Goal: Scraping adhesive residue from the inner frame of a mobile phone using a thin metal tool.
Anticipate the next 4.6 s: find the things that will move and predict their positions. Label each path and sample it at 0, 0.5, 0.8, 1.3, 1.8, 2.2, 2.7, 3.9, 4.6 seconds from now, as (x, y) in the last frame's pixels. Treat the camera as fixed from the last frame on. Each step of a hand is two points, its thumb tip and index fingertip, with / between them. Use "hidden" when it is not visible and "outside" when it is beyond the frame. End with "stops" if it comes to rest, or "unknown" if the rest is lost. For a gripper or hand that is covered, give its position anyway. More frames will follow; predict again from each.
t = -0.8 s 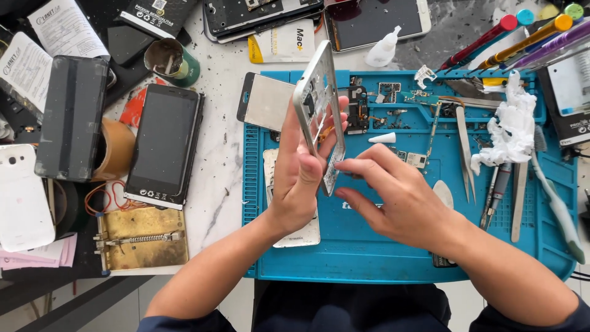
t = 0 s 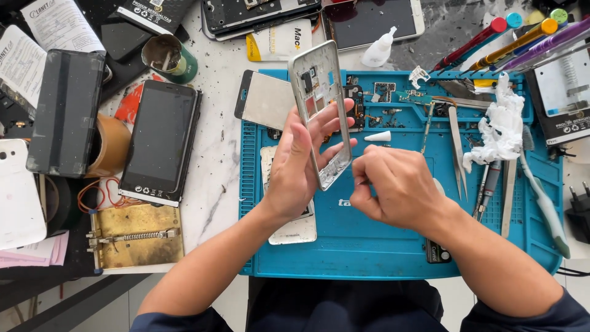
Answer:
silver phone inner frame: (320, 115) (325, 123) (341, 126) (344, 131) (362, 117) (350, 122) (351, 120) (358, 118) (366, 124)
thin metal scraping tool: hidden hidden (410, 153) (406, 152) (410, 150) (394, 155) (394, 152) (397, 150) (415, 141)
left hand: (297, 125)/(324, 104) (309, 124)/(335, 98) (298, 116)/(352, 107) (303, 119)/(343, 103) (310, 124)/(362, 109) (291, 113)/(351, 114) (303, 121)/(350, 114) (313, 126)/(361, 124) (325, 153)/(369, 127)
right hand: (364, 177)/(363, 179) (359, 161)/(378, 157) (370, 152)/(384, 144) (367, 152)/(363, 143) (375, 146)/(381, 150) (364, 150)/(376, 155) (367, 149)/(370, 149) (370, 149)/(371, 150) (385, 143)/(388, 142)

